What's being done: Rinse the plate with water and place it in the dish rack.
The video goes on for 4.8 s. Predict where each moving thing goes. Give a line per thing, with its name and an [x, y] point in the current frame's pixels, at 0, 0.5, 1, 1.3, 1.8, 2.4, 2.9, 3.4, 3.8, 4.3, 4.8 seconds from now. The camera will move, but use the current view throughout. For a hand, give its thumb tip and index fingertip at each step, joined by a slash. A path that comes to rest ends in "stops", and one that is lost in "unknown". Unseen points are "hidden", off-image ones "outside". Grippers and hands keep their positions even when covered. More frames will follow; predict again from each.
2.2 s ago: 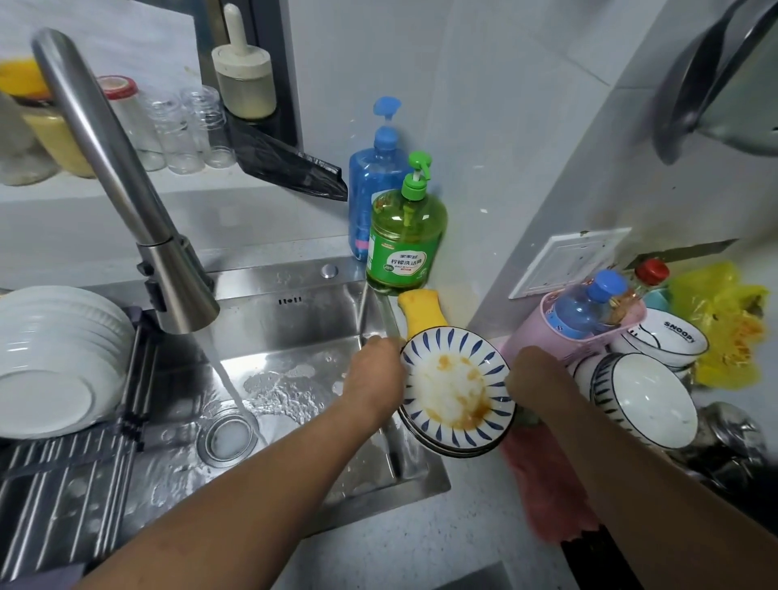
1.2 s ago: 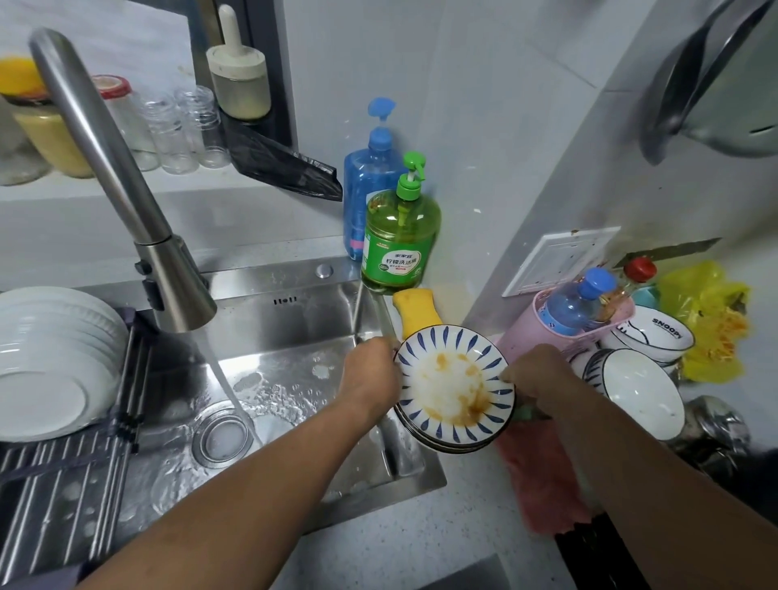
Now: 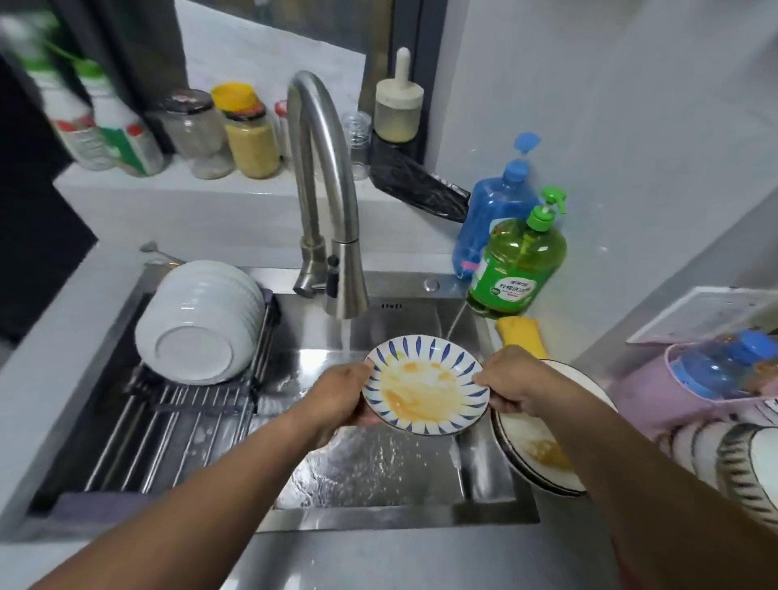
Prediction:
small white plate with blue striped rim: [425, 384] [337, 369] [346, 371] [341, 357] [339, 382] [318, 359] [328, 367] [344, 403] [327, 365] [333, 372] [344, 357]
left hand: [368, 365]/[385, 379] [282, 358]/[296, 364] [280, 373]/[304, 359] [291, 396]/[308, 380] [330, 394]/[340, 379] [291, 356]/[309, 356] [336, 397]/[331, 360] [342, 412]/[348, 372] [306, 369]/[316, 359] [366, 351]/[370, 332] [308, 359]/[333, 367]
right hand: [485, 385]/[485, 383] [388, 352]/[388, 355] [406, 365]/[383, 373] [389, 334]/[382, 345] [336, 317]/[343, 330] [348, 348]/[347, 350] [364, 329]/[352, 355] [294, 326]/[311, 338] [350, 319]/[331, 341] [372, 335]/[363, 349] [363, 315]/[359, 331]

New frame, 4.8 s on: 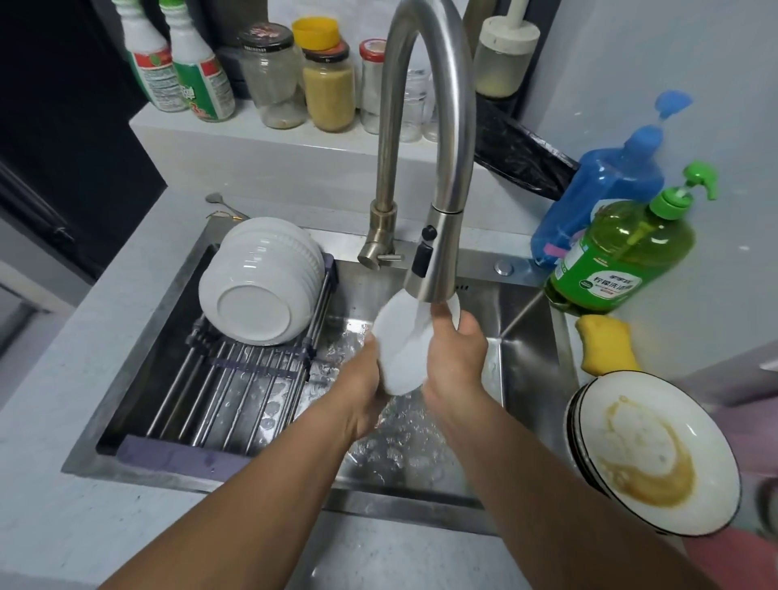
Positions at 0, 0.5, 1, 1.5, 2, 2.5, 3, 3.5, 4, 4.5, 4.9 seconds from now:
small white plate with blue striped rim: [411, 339] [374, 341] [412, 353] [388, 340] [380, 366] [389, 360] [341, 352] [251, 321] [257, 308] [247, 303] [251, 309]
left hand: [371, 336]/[394, 346] [351, 300]/[389, 328] [346, 328]/[399, 335] [334, 322]/[368, 327] [339, 345]/[347, 345] [339, 375]/[358, 354] [261, 321]/[310, 363] [181, 291]/[232, 333] [192, 274]/[232, 321] [236, 295]/[254, 319] [379, 381]/[391, 366]
right hand: [439, 297]/[433, 314] [355, 360]/[344, 356] [365, 347]/[367, 323] [446, 364]/[435, 341] [424, 388]/[419, 367] [451, 353]/[444, 331] [383, 374]/[399, 366] [285, 315]/[302, 315] [283, 320]/[292, 317] [362, 331]/[353, 336] [447, 352]/[437, 343]

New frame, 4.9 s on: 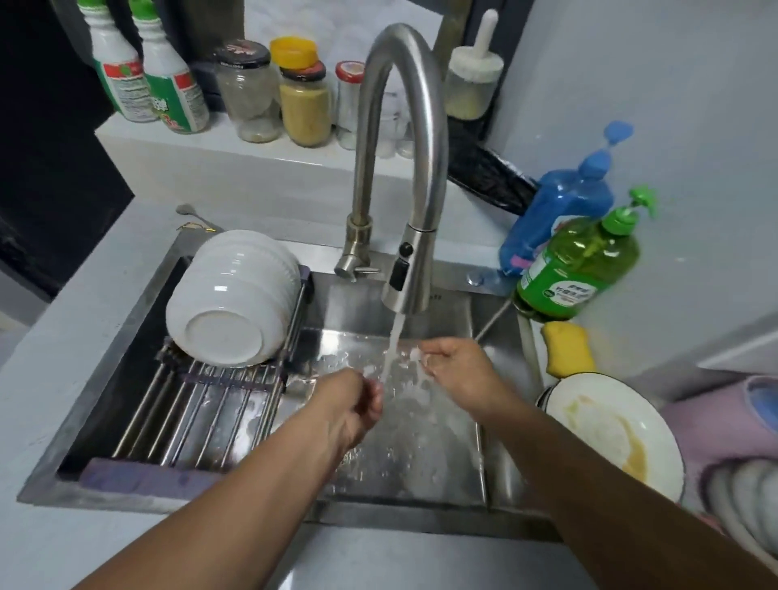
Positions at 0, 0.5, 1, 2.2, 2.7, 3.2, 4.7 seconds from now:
white ribbed plate with thin dark rim: [613, 438] [613, 438] [596, 451] [415, 357] [392, 362] [388, 356] [371, 356]
left hand: [358, 390]/[369, 376] [523, 402]/[525, 408] [539, 411]/[529, 397] [371, 376]/[375, 335] [355, 377]/[346, 354] [332, 394]/[347, 344] [326, 341]/[349, 342]
right hand: [423, 360]/[413, 351] [540, 369]/[535, 366] [573, 373]/[567, 368] [470, 354]/[481, 354] [450, 365]/[435, 364] [440, 340]/[432, 347] [409, 325]/[398, 341]

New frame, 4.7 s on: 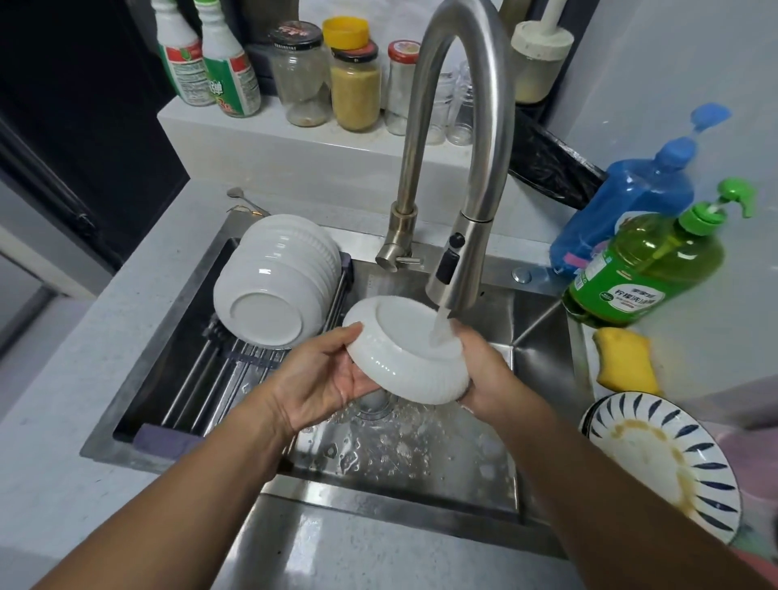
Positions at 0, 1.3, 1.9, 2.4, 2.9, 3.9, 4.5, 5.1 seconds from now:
left hand: [364, 331]/[387, 334] [381, 353]/[387, 322] [441, 329]/[445, 316] [394, 306]/[388, 309] [372, 298]/[406, 331] [354, 306]/[384, 319] [377, 363]/[357, 323] [371, 365]/[341, 321]
right hand: [449, 320]/[436, 336] [436, 302]/[428, 319] [436, 320]/[432, 334] [438, 319]/[434, 324] [371, 351]/[367, 341] [451, 377]/[441, 363] [458, 358]/[450, 348] [453, 365]/[440, 375]

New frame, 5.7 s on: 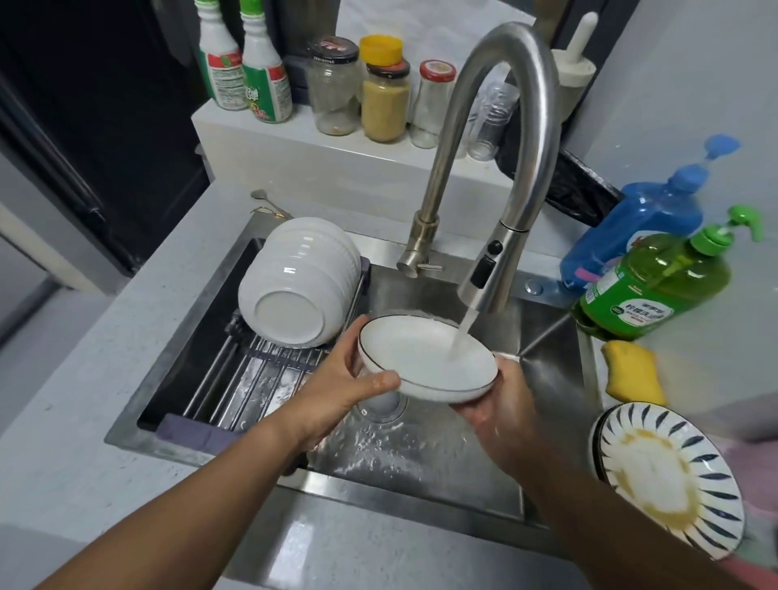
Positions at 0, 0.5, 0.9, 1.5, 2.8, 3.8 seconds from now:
white ribbed plate with thin dark rim: [428, 358] [456, 353] [444, 360] [354, 332] [284, 320] [284, 310]
left hand: [404, 391]/[376, 321] [426, 423]/[408, 310] [419, 411]/[404, 338] [292, 293]/[318, 316] [250, 268]/[247, 324] [238, 292]/[246, 319]
right hand: [483, 361]/[452, 349] [518, 340]/[499, 321] [502, 344]/[484, 341] [408, 339]/[406, 341] [338, 321]/[358, 333] [319, 310]/[313, 279]

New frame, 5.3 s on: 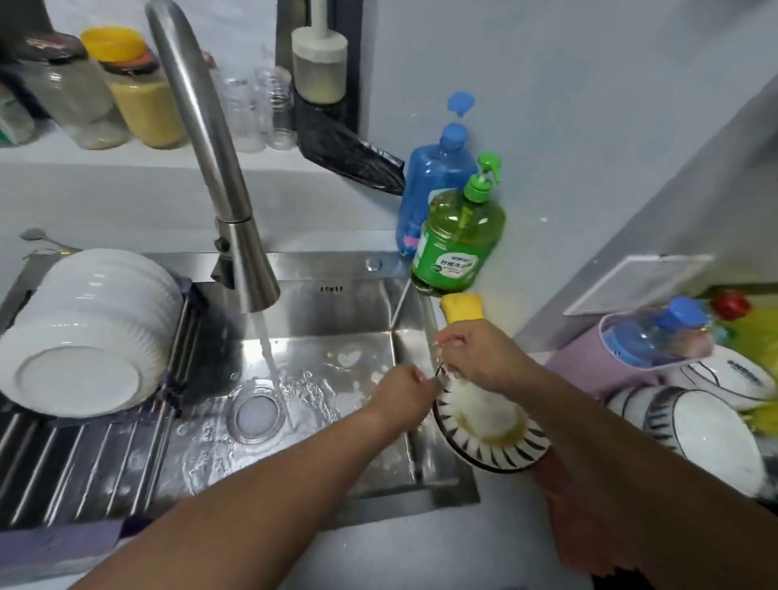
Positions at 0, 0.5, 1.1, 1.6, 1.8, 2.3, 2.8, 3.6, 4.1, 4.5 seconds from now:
white plate with dark blue striped rim: [491, 416] [498, 412] [495, 410] [493, 410] [493, 410] [473, 403] [312, 373] [286, 371] [263, 354] [239, 356]
left hand: [444, 376]/[429, 394] [437, 380]/[437, 384] [433, 386]/[430, 385] [430, 388]/[430, 390] [433, 390]/[432, 393] [417, 385]/[413, 390] [258, 380]/[271, 360] [231, 413]/[255, 389] [255, 347]/[263, 331] [203, 353]/[230, 347]
right hand: [447, 352]/[438, 350] [463, 345]/[457, 339] [510, 371]/[502, 363] [550, 396]/[556, 389] [553, 406]/[554, 410] [535, 401]/[539, 402] [364, 355]/[358, 363] [328, 341]/[331, 361] [232, 291]/[251, 308] [269, 324]/[269, 327]

